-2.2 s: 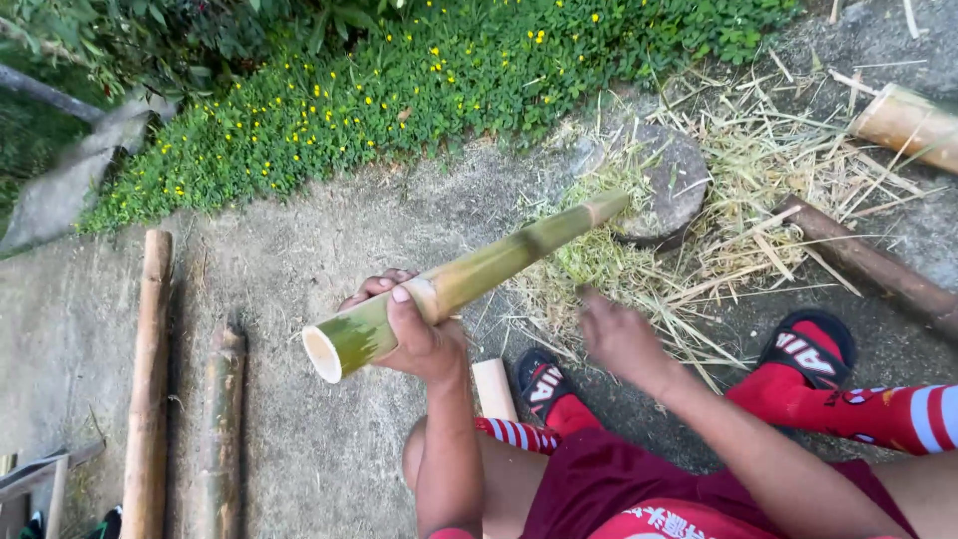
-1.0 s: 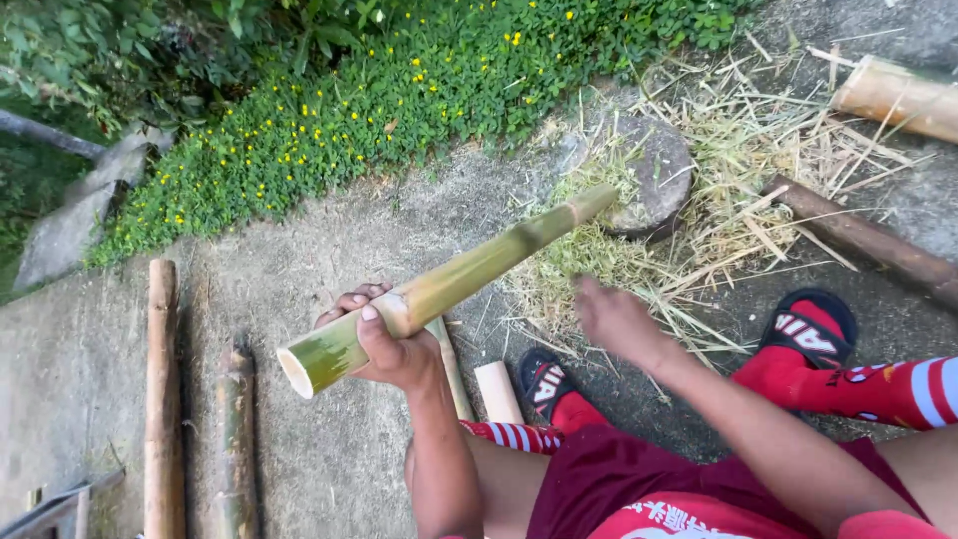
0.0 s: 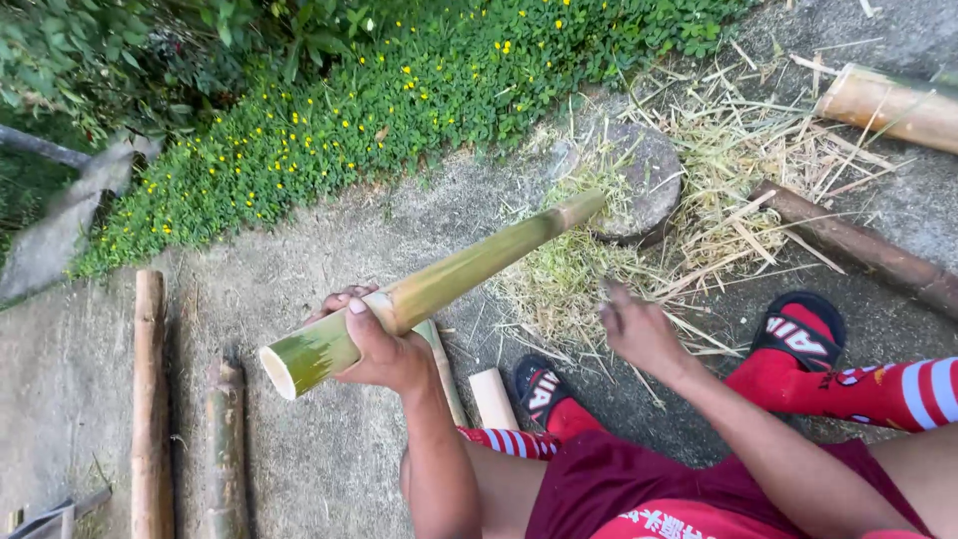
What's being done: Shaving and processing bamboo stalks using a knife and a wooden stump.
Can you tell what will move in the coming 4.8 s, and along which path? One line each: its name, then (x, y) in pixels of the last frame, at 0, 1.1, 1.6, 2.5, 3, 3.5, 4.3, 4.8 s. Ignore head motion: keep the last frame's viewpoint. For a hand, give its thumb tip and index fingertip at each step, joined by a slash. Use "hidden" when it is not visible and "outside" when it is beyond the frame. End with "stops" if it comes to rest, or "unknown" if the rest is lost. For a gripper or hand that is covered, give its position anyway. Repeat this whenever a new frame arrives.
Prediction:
long dark knife: (576, 247) (531, 240) (455, 281) (571, 224) (562, 234) (607, 231) (559, 247) (576, 233)
right hand: (612, 310)/(612, 282) (580, 302)/(572, 277) (527, 335)/(524, 307) (611, 294)/(603, 286) (603, 295)/(599, 274) (637, 288)/(634, 268) (592, 297)/(581, 279) (603, 288)/(598, 282)

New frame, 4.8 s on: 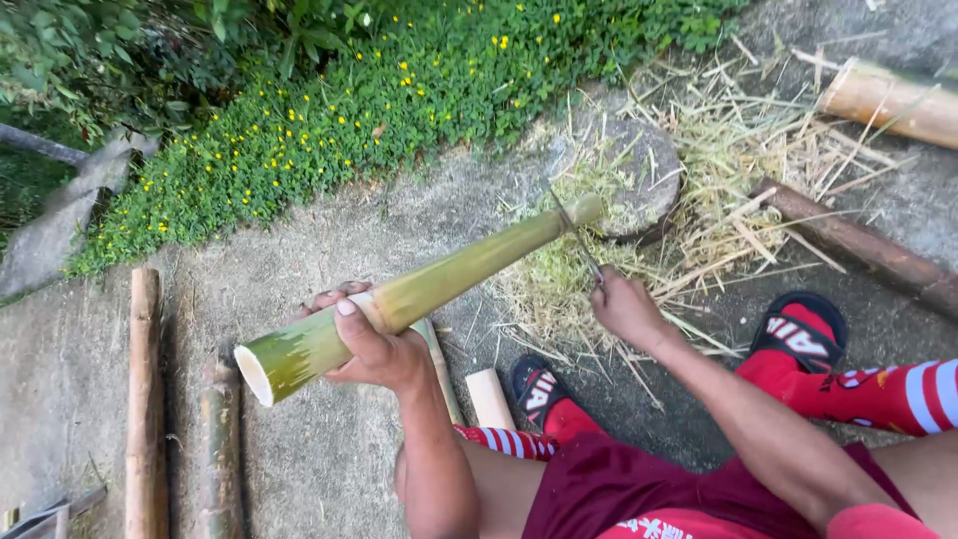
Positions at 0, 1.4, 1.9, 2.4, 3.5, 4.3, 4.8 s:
long dark knife: (575, 234) (496, 281) (492, 271) (494, 268) (445, 285) (532, 241) (585, 224)
left hand: (343, 306)/(302, 308) (348, 313)/(303, 311) (357, 310)/(313, 308) (352, 311)/(310, 308) (364, 319)/(312, 311) (364, 314)/(326, 304) (366, 313)/(326, 301)
right hand: (601, 289)/(596, 283) (548, 329)/(549, 320) (560, 325)/(559, 318) (559, 325)/(561, 312) (518, 332)/(523, 334) (566, 285)/(566, 298) (604, 270)/(603, 275)

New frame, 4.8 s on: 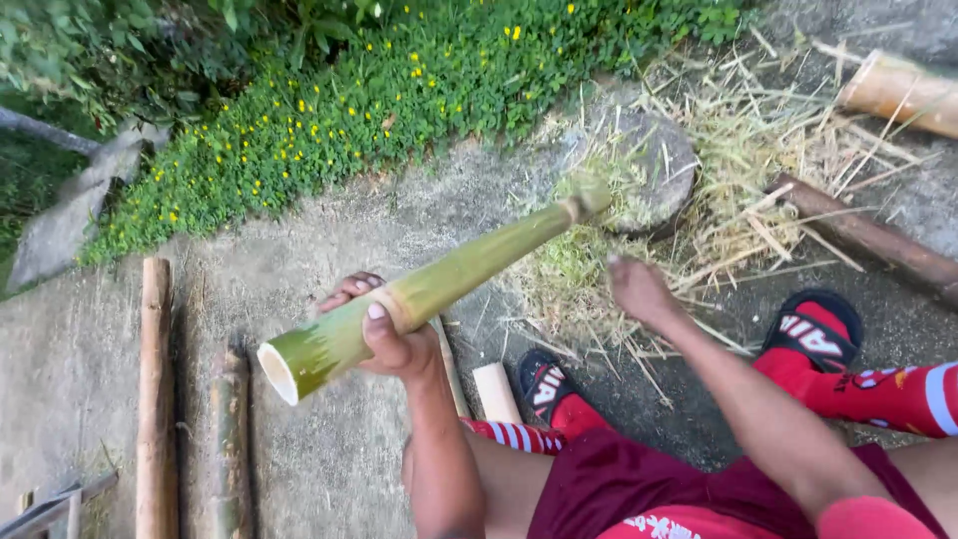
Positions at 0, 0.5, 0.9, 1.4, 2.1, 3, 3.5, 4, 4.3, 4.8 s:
long dark knife: (591, 220) (555, 240) (465, 266) (507, 259) (581, 235) (564, 234) (567, 228) (551, 225) (449, 269) (514, 254)
left hand: (374, 312)/(335, 300) (368, 313)/(330, 301) (376, 314)/(338, 302) (373, 311)/(337, 300) (370, 307)/(334, 298) (359, 301)/(318, 303) (352, 298)/(319, 301) (349, 303)/(312, 310) (351, 302)/(320, 304) (345, 315)/(307, 311)
right hand: (611, 267)/(610, 272) (584, 270)/(585, 289) (534, 319)/(545, 331) (555, 302)/(558, 308) (611, 272)/(615, 285) (592, 285)/(590, 297) (575, 270)/(577, 289) (576, 268)/(578, 285) (516, 317)/(527, 327) (547, 301)/(539, 292)

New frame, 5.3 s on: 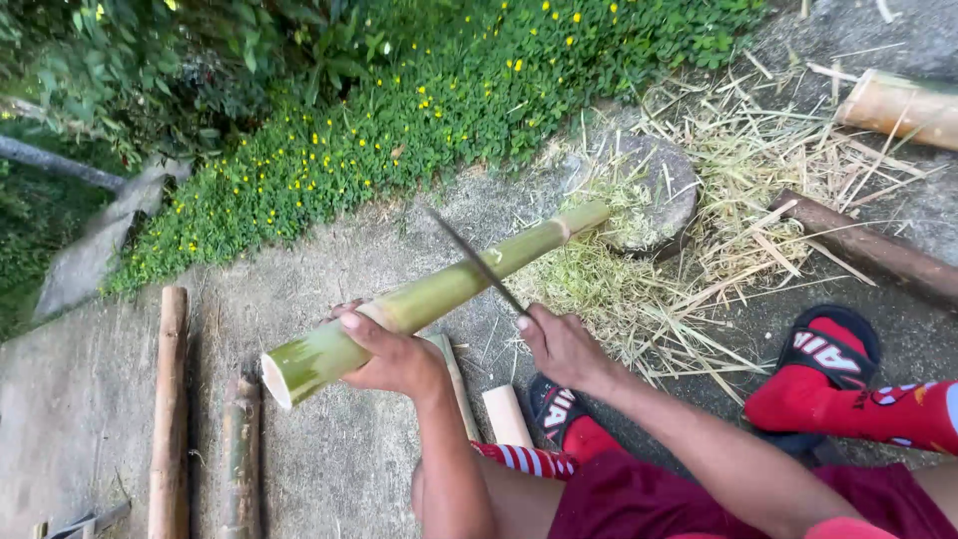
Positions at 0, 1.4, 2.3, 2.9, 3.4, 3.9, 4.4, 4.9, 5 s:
green bamboo stalk: (433, 296) (434, 287) (438, 284) (437, 290) (442, 294) (440, 286) (437, 286) (441, 281) (449, 281)
long dark knife: (479, 262) (519, 263) (487, 241) (522, 257) (473, 261) (497, 256) (503, 252) (559, 244) (499, 249)
left hand: (351, 317)/(336, 313) (340, 336)/(322, 309) (357, 336)/(336, 303) (370, 325)/(343, 303) (373, 331)/(348, 308) (371, 319)/(332, 306) (368, 320)/(337, 308) (353, 324)/(336, 302) (363, 318)/(343, 301)
right hand: (526, 307)/(532, 312) (554, 302)/(556, 321) (545, 307)/(544, 275) (557, 305)/(553, 283) (538, 310)/(538, 289) (545, 311)/(550, 303) (563, 297)/(560, 289) (592, 300)/(595, 285) (555, 308)/(557, 289)

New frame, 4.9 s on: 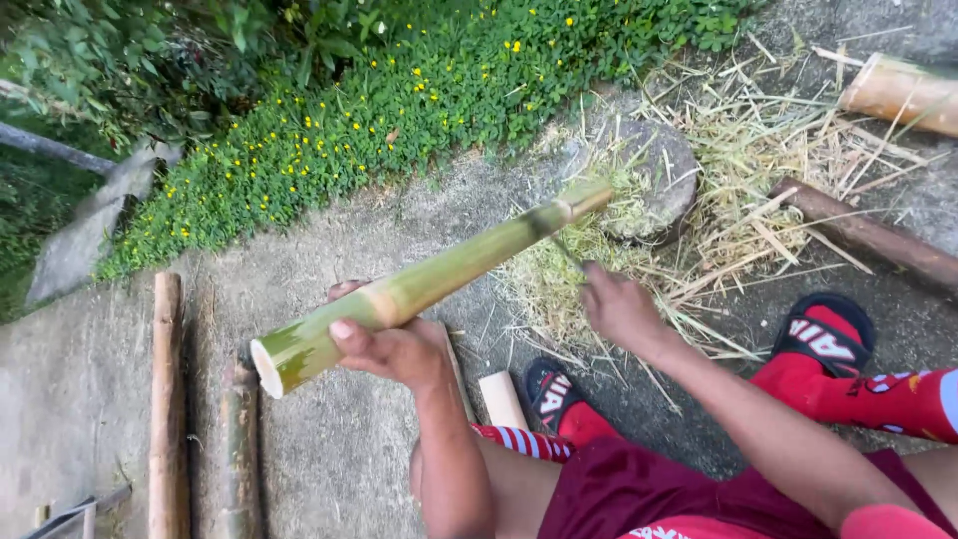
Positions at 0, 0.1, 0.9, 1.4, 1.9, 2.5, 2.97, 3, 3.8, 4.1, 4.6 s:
long dark knife: (551, 237) (490, 243) (471, 260) (536, 249) (559, 238) (594, 228) (478, 268) (507, 266) (595, 224) (451, 271) (446, 264)
left hand: (340, 327)/(322, 304) (349, 320)/(330, 303) (377, 308)/(337, 299) (376, 304)/(328, 304) (375, 300)/(342, 297) (376, 295)/(345, 295) (374, 298)/(343, 303) (375, 297)/(344, 304) (378, 294)/(351, 294) (372, 311)/(334, 298) (369, 327)/(339, 308)
right hand: (585, 292)/(588, 277) (547, 302)/(549, 282) (536, 315)/(542, 302) (569, 289)/(576, 286) (589, 284)/(587, 279) (618, 278)/(618, 267) (555, 316)/(558, 306) (558, 311)/(561, 300) (628, 285)/(624, 273) (532, 333)/(537, 315) (523, 324)/(529, 315)

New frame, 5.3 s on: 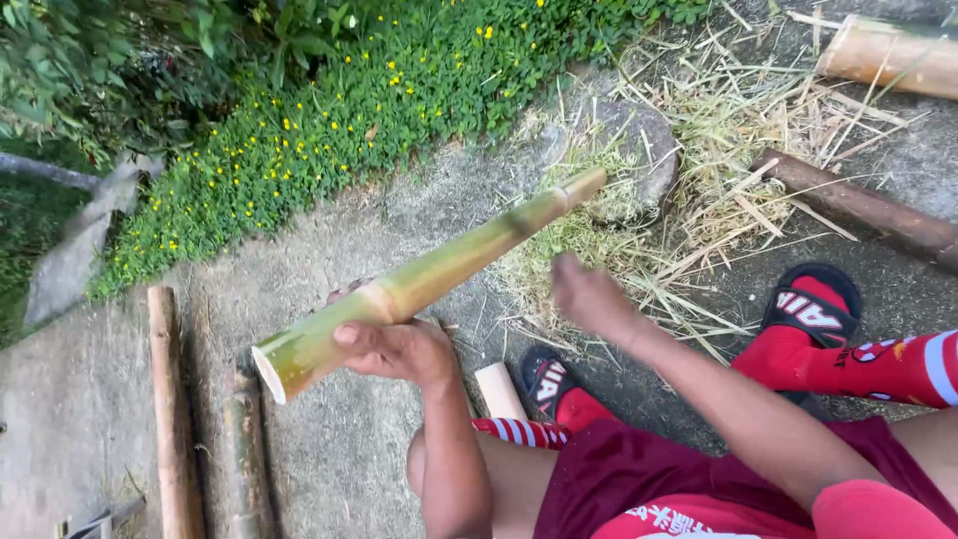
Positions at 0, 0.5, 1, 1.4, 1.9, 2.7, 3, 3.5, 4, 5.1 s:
green bamboo stalk: (427, 279) (426, 279) (431, 279) (430, 277) (426, 284) (409, 261) (311, 248) (311, 246) (299, 272) (394, 284)
long dark knife: (525, 232) (475, 231) (502, 224) (526, 217) (571, 220) (601, 245) (676, 277) (654, 230) (622, 219) (583, 219)
left hand: (343, 337)/(326, 305) (344, 337)/(308, 328) (354, 333)/(321, 322) (349, 325)/(315, 323) (341, 333)/(320, 323) (551, 213)/(530, 215) (476, 219)/(415, 225) (347, 271)/(352, 239) (381, 271)/(348, 272) (412, 258)/(378, 257)
right hand: (557, 279)/(557, 274) (533, 301)/(540, 294) (552, 290)/(555, 286) (576, 274)/(579, 275) (600, 277)/(600, 272) (649, 308)/(654, 291) (689, 311)/(693, 307) (649, 279)/(652, 258) (667, 291)/(649, 264) (619, 267)/(621, 257)

